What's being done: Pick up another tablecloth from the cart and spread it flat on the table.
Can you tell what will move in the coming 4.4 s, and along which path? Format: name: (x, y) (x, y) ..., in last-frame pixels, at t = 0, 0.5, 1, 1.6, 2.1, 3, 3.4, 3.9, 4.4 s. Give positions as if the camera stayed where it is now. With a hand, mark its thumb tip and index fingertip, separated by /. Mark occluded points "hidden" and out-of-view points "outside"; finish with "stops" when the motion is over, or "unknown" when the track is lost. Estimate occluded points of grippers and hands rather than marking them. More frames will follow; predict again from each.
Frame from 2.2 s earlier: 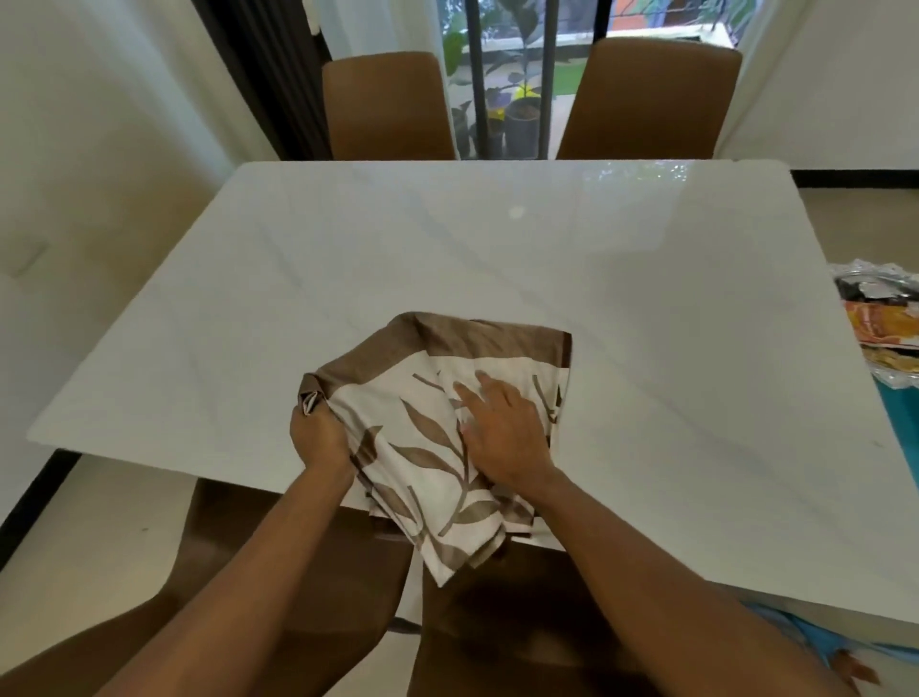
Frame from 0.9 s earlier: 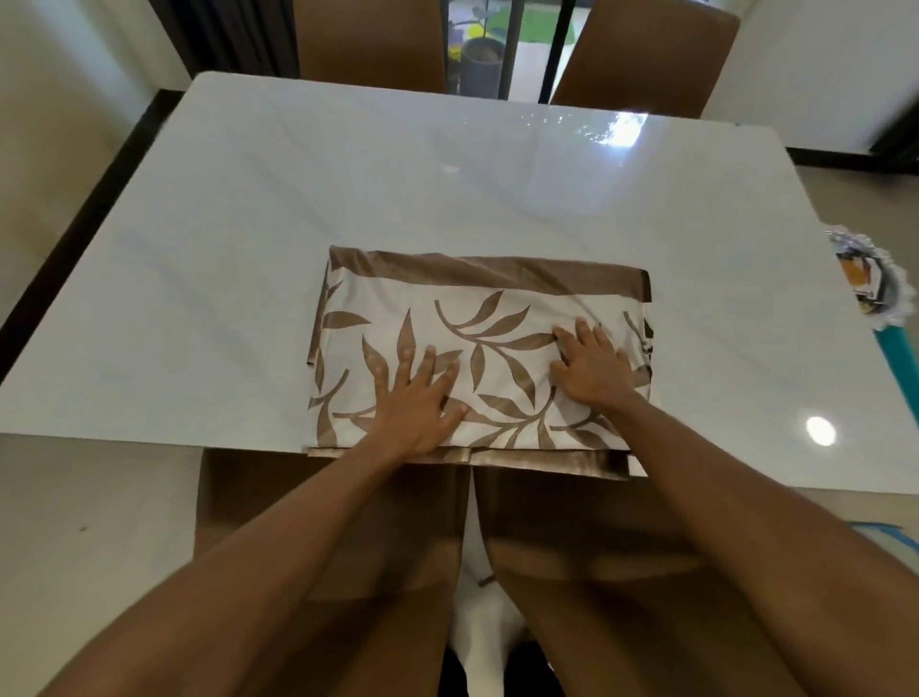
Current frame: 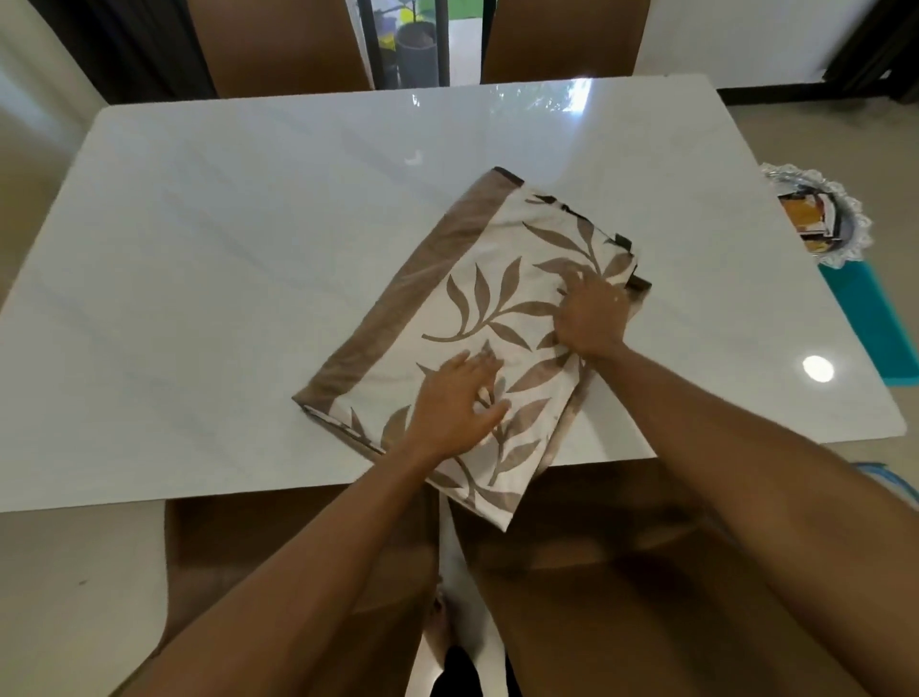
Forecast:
brown and cream leaf-print tablecloth: (481, 333) (478, 311) (495, 304) (499, 298) (436, 315) (400, 319) (403, 337) (424, 330) (410, 318)
left hand: (513, 398)/(503, 359) (465, 378)/(440, 336) (591, 431)/(588, 393) (452, 291)/(470, 293) (218, 344)/(246, 338) (279, 422)/(253, 418) (314, 421)/(304, 423) (347, 289)/(330, 266) (314, 258)/(284, 237)
right hand: (560, 306)/(566, 279) (504, 328)/(508, 297) (608, 330)/(593, 323) (558, 364)/(548, 351) (460, 395)/(468, 352) (382, 409)/(387, 368) (405, 474)/(424, 424) (368, 288)/(372, 262) (364, 260)/(383, 228)

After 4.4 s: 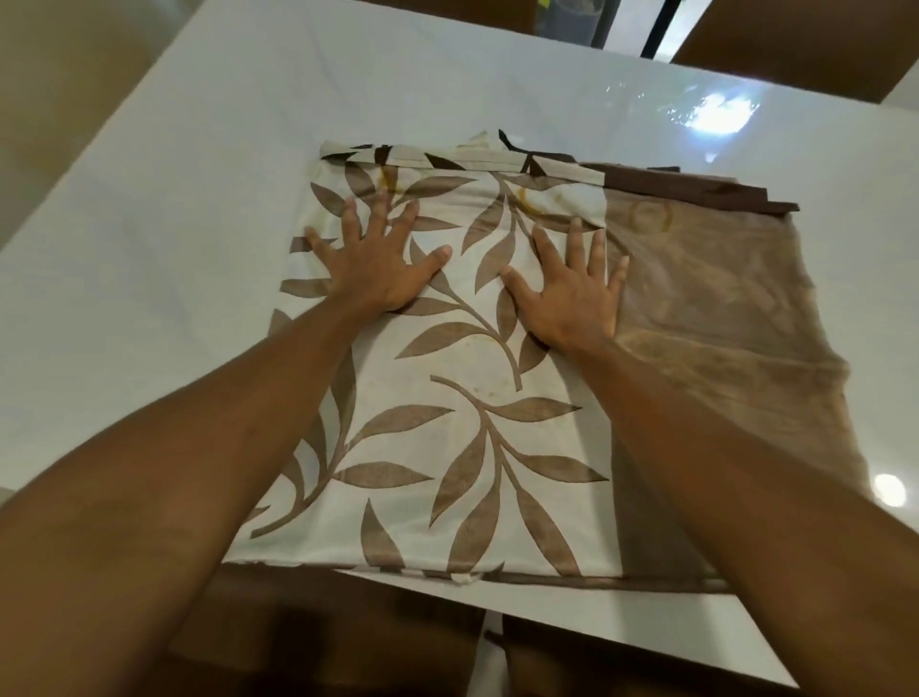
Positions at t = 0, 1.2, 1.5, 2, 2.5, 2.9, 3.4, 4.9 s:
brown and cream leaf-print tablecloth: (543, 359) (602, 379) (600, 392) (633, 418) (585, 388) (540, 371) (501, 362) (477, 342)
left hand: (447, 246)/(411, 204) (711, 551)/(688, 514) (842, 631)/(795, 561) (795, 444)/(758, 424) (445, 280)/(453, 300) (180, 446)/(185, 431) (448, 413)/(442, 349) (380, 242)/(363, 210)
right hand: (510, 268)/(541, 229) (738, 473)/(739, 439) (883, 583)/(874, 560) (878, 526)/(873, 503) (642, 523)/(651, 457) (605, 492)/(616, 455) (559, 413)/(558, 409) (459, 247)/(461, 233)

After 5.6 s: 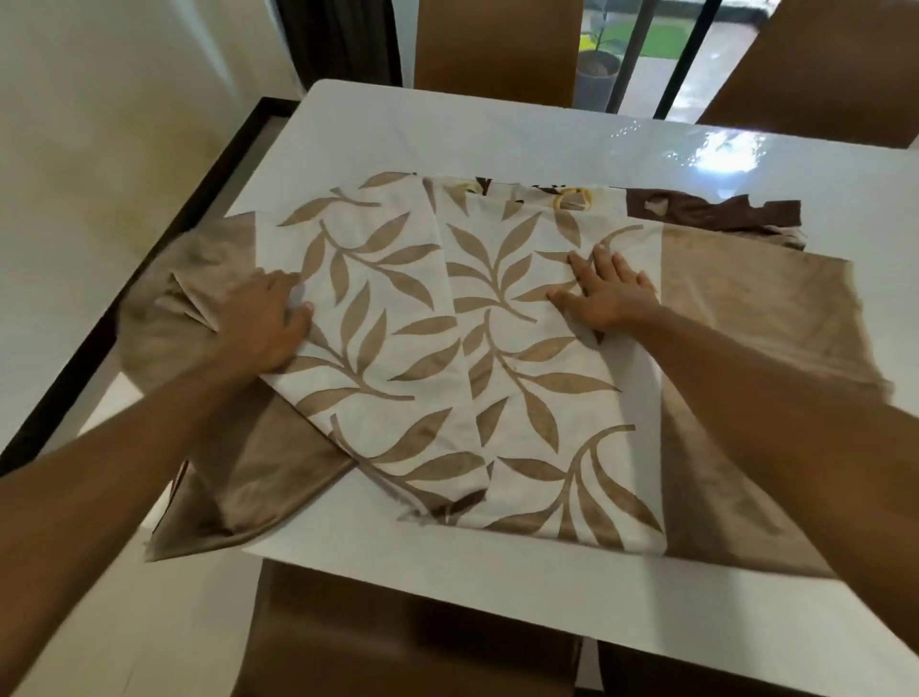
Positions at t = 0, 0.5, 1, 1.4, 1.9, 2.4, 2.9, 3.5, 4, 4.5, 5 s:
brown and cream leaf-print tablecloth: (495, 359) (493, 349) (507, 346) (523, 359) (525, 402) (572, 418) (572, 329) (601, 285) (572, 273) (566, 276) (584, 315)
left hand: (309, 297)/(292, 281) (376, 390)/(350, 349) (382, 418)/(346, 396) (467, 489)/(430, 481) (606, 493)/(597, 522) (564, 430)/(534, 376) (597, 303)/(563, 253) (576, 240)/(560, 246) (530, 266)/(508, 235) (512, 270)/(497, 243) (431, 457)/(411, 423)
right hand: (553, 290)/(576, 256) (523, 361)/(528, 327) (547, 387)/(556, 352) (572, 367)/(579, 320) (531, 384)/(506, 352) (617, 382)/(609, 342) (639, 263)/(635, 224) (611, 308)/(627, 282) (599, 259)/(616, 231) (599, 254)/(619, 228) (524, 423)/(528, 377)

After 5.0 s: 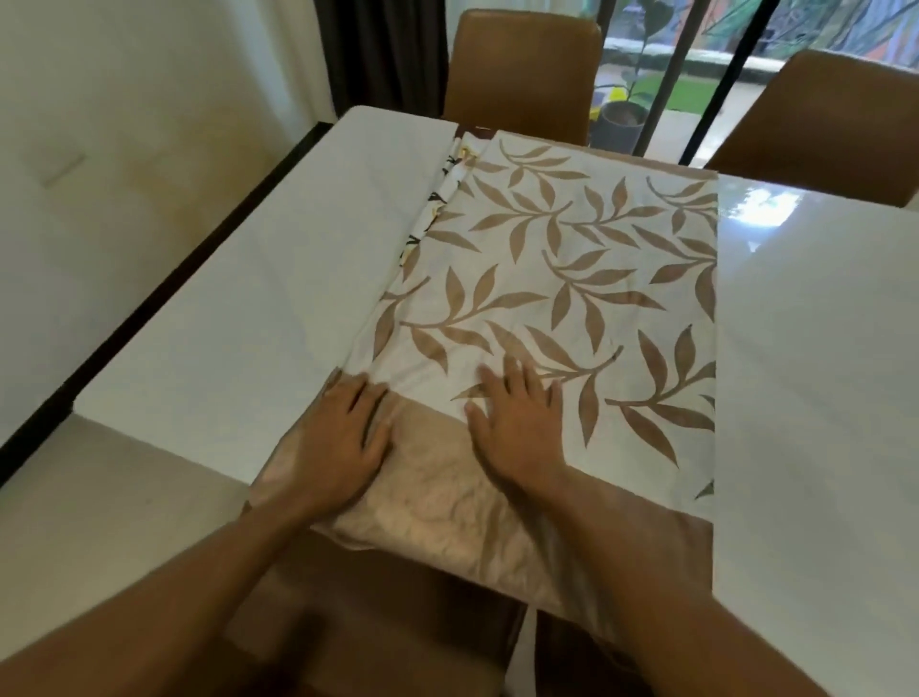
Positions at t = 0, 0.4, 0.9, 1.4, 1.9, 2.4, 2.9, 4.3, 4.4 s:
brown and cream leaf-print tablecloth: (538, 309) (541, 319) (507, 322) (470, 336) (509, 335) (550, 343) (618, 364) (621, 302) (635, 303)
left hand: (389, 413)/(381, 388) (315, 488)/(285, 452) (276, 452)/(268, 466) (346, 492)/(337, 487) (417, 486)/(410, 435) (446, 546)/(390, 431) (409, 506)/(337, 429) (635, 251)/(606, 229) (640, 251)/(604, 229)
right hand: (475, 397)/(488, 361) (376, 565)/(394, 485) (358, 556)/(388, 478) (343, 424)/(343, 452) (544, 474)/(561, 415) (511, 519)/(518, 457) (864, 553)/(848, 522) (829, 303)/(819, 287) (868, 314)/(864, 301)

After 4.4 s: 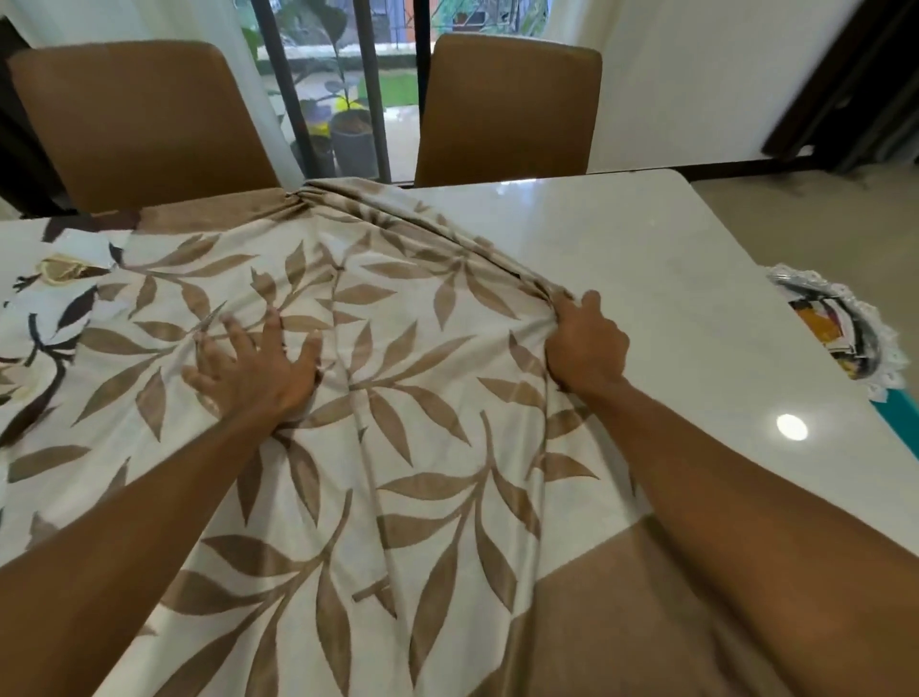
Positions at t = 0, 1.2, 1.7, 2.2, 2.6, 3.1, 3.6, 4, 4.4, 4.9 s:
brown and cream leaf-print tablecloth: (337, 395) (413, 376) (412, 366) (409, 354) (406, 353) (437, 368) (617, 493) (615, 548) (553, 535) (609, 549)
left hand: (313, 331)/(269, 311) (377, 271)/(343, 259) (395, 282)/(393, 256) (421, 257)/(389, 238) (440, 272)/(412, 242) (580, 378)/(566, 357) (878, 640)/(816, 558) outside outside/(915, 619) outside
right hand: (567, 313)/(563, 295) (571, 292)/(594, 265) (484, 265)/(493, 243) (586, 265)/(605, 238) (628, 275)/(657, 254) (678, 307)/(690, 284) outside/(885, 521) outside/(907, 542) outside outside

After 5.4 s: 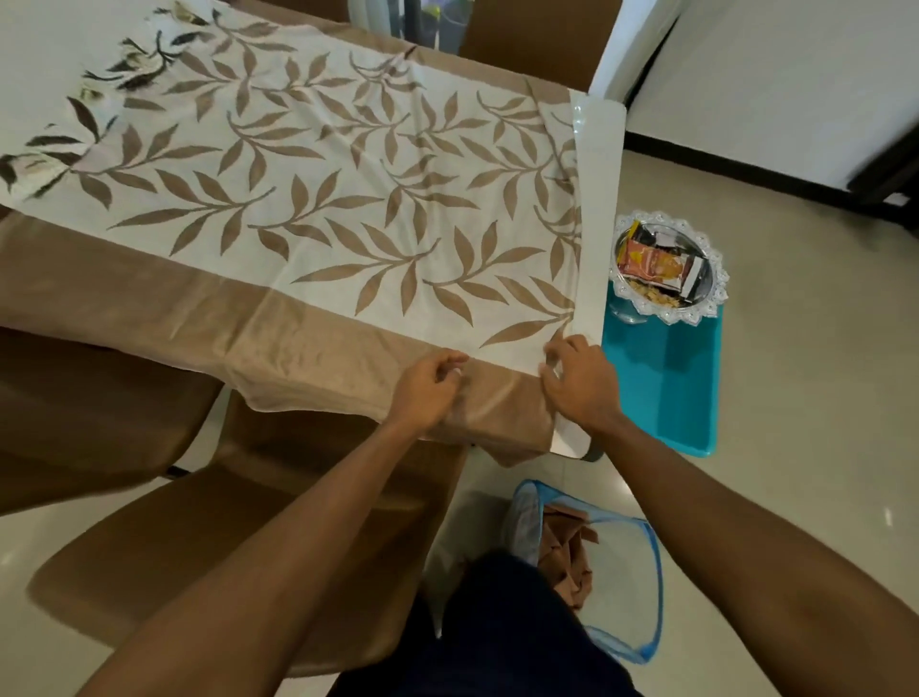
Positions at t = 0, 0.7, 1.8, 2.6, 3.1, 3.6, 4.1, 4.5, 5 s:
brown and cream leaf-print tablecloth: (323, 194) (352, 164) (395, 142) (347, 164) (300, 194) (237, 192) (255, 165) (182, 131) (79, 138)
left hand: (460, 367)/(465, 356) (493, 220)/(493, 207) (547, 138)/(537, 120) (486, 269)/(483, 254) (286, 408)/(287, 369) (94, 398)/(102, 363) (47, 213)/(47, 183) outside outside
right hand: (544, 361)/(550, 353) (499, 179)/(501, 172) (569, 107)/(574, 103) (572, 205)/(585, 202) (370, 360)/(394, 334) (217, 336)/(252, 314) (61, 206)/(103, 189) outside/(52, 172) outside

